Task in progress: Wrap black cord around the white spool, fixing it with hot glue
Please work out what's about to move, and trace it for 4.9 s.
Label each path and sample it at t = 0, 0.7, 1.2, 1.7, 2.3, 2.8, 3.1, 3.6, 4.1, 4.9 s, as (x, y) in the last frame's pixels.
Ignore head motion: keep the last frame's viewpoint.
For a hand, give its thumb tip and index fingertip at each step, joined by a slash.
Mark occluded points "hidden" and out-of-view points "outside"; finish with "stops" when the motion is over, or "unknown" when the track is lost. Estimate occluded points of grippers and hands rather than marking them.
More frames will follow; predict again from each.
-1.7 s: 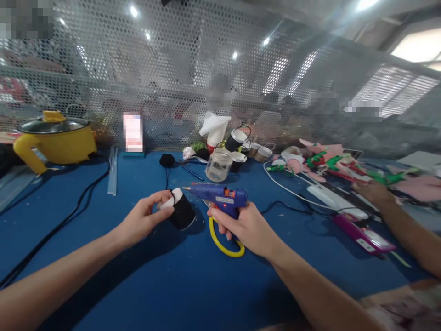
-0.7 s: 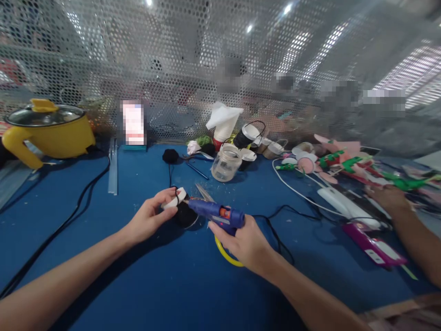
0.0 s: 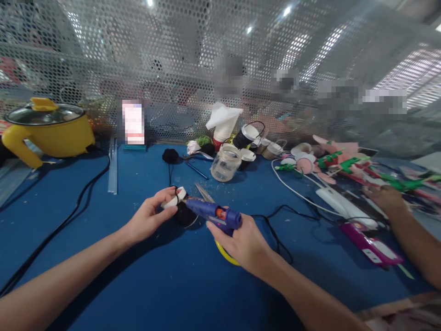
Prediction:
blue hot glue gun: (218, 215) (220, 214) (218, 215) (221, 210) (220, 213) (222, 205) (222, 210) (216, 218) (222, 203) (244, 147)
right hand: (209, 223)/(212, 225) (210, 222)/(213, 226) (211, 222)/(217, 229) (212, 221)/(220, 231) (211, 221)/(222, 232) (214, 216)/(221, 226) (213, 219)/(224, 232) (209, 226)/(210, 230) (214, 212)/(222, 225) (235, 147)/(238, 158)

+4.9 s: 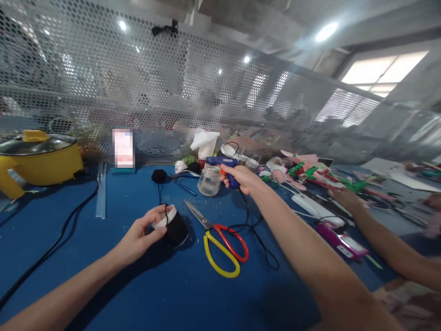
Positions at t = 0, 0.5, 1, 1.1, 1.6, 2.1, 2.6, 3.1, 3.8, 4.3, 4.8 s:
white spool wrapped in black cord: (174, 226) (175, 228) (177, 231) (176, 231) (180, 237) (182, 239) (182, 238) (186, 234) (182, 238) (182, 246) (182, 240)
black cord: (160, 196) (160, 196) (171, 203) (177, 202) (186, 205) (188, 205) (188, 207) (188, 207) (184, 212) stops
left hand: (168, 225)/(160, 232) (169, 228)/(162, 233) (171, 232)/(168, 237) (171, 229)/(168, 233) (172, 231)/(170, 236) (172, 233)/(169, 238) (170, 231)/(167, 237) (176, 241)/(177, 242) (179, 238)/(179, 240) (182, 241)/(183, 240) (181, 237)/(183, 236)
right hand: (217, 166)/(221, 174) (213, 172)/(217, 181) (172, 205)/(173, 215) (180, 202)/(179, 209) (190, 206)/(192, 210) (191, 208)/(193, 214) (190, 208)/(195, 217) (192, 207)/(193, 218) (188, 215)/(189, 220) (186, 219)/(189, 226) (187, 219)/(186, 222)

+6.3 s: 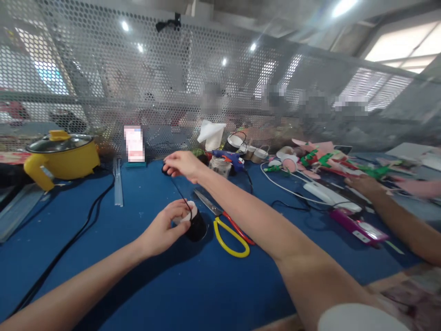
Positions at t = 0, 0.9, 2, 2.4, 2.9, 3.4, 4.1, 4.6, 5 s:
blue hot glue gun: (230, 158) (232, 156) (226, 215) (226, 216) (227, 211) stops
left hand: (190, 222)/(185, 227) (189, 216)/(184, 225) (189, 214)/(187, 219) (189, 214)/(184, 221) (189, 215)/(187, 222) (188, 216)/(185, 224) (187, 216)/(182, 223) (187, 216)/(180, 223) (188, 216)/(191, 217)
right hand: (167, 165)/(166, 169) (225, 158)/(229, 164) (219, 226)/(229, 236) (219, 227)/(228, 236) (222, 224)/(232, 236) (223, 221)/(239, 238) (221, 221)/(237, 236) (220, 220)/(233, 235) (220, 223)/(235, 238)

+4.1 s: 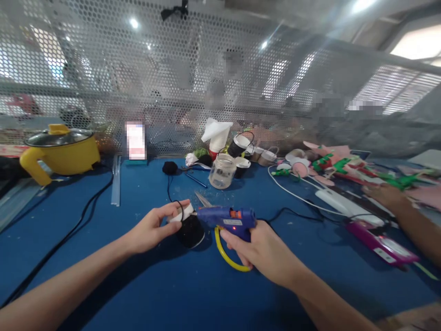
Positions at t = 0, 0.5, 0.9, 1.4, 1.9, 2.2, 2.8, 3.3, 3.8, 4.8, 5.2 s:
white spool wrapped in black cord: (189, 226) (188, 227) (190, 225) (190, 225) (190, 226) (190, 226) (189, 226) (183, 216) (181, 216) (186, 220) (193, 225)
blue hot glue gun: (229, 219) (228, 218) (229, 220) (230, 219) (230, 214) (230, 213) (231, 213) (228, 192) (232, 153) (237, 159) (237, 159)
black cord: (169, 191) (169, 191) (169, 191) (169, 191) (169, 191) (169, 191) (169, 191) (169, 191) (169, 191) (183, 198) (200, 194)
left hand: (185, 222)/(179, 229) (184, 221)/(176, 228) (186, 221)/(189, 222) (186, 222)/(184, 227) (186, 223)/(185, 228) (187, 223)/(187, 227) (187, 223)/(189, 224) (178, 214)/(170, 219) (176, 214)/(168, 219) (182, 218)/(176, 226) (189, 220)/(181, 227)
right hand: (222, 230)/(240, 249) (221, 229)/(236, 247) (221, 232)/(238, 251) (222, 231)/(238, 252) (223, 227)/(238, 246) (223, 227)/(237, 244) (223, 226)/(233, 243) (225, 202)/(230, 209) (226, 155)/(223, 158) (178, 196)/(183, 203) (202, 192)/(204, 195)

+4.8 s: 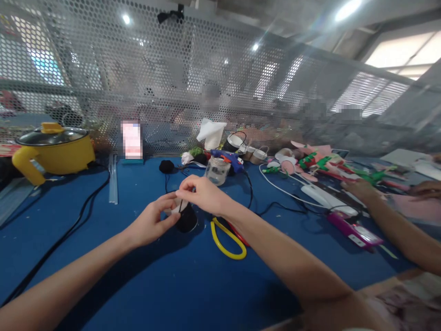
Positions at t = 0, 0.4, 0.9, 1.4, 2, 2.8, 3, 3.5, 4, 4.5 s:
white spool wrapped in black cord: (185, 215) (192, 219) (193, 217) (195, 218) (196, 215) (190, 223) stops
black cord: (181, 195) (198, 191) (199, 190) (198, 190) (198, 191) (190, 200) stops
left hand: (181, 213)/(175, 221) (188, 214)/(181, 221) (187, 213)/(182, 221) (187, 215)/(186, 222) (185, 217)/(185, 222) (189, 222)/(191, 219) (188, 222)/(192, 217) (187, 220)/(192, 210) (187, 219)/(189, 207) (188, 218)/(191, 206)
right hand: (177, 193)/(182, 199) (200, 188)/(201, 192) (203, 190)/(204, 196) (200, 193)/(203, 200) (202, 192)/(203, 200) (194, 205)/(194, 208) stops

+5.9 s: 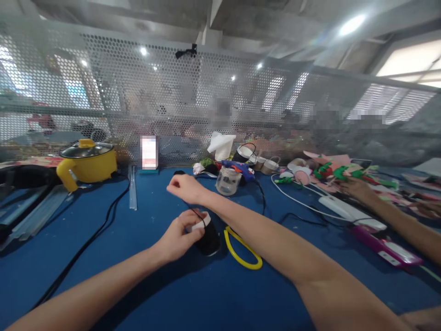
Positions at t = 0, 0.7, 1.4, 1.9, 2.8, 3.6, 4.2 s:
white spool wrapped in black cord: (206, 234) (205, 233) (205, 225) stops
blue hot glue gun: (239, 169) (239, 167) (241, 187) (239, 220) (238, 221) (237, 224) (237, 219)
left hand: (204, 230)/(205, 236) (203, 228)/(203, 234) (201, 221)/(200, 227) stops
right hand: (170, 186)/(174, 191) (237, 167)/(240, 172) (238, 205)/(233, 204) (232, 232)/(244, 243) stops

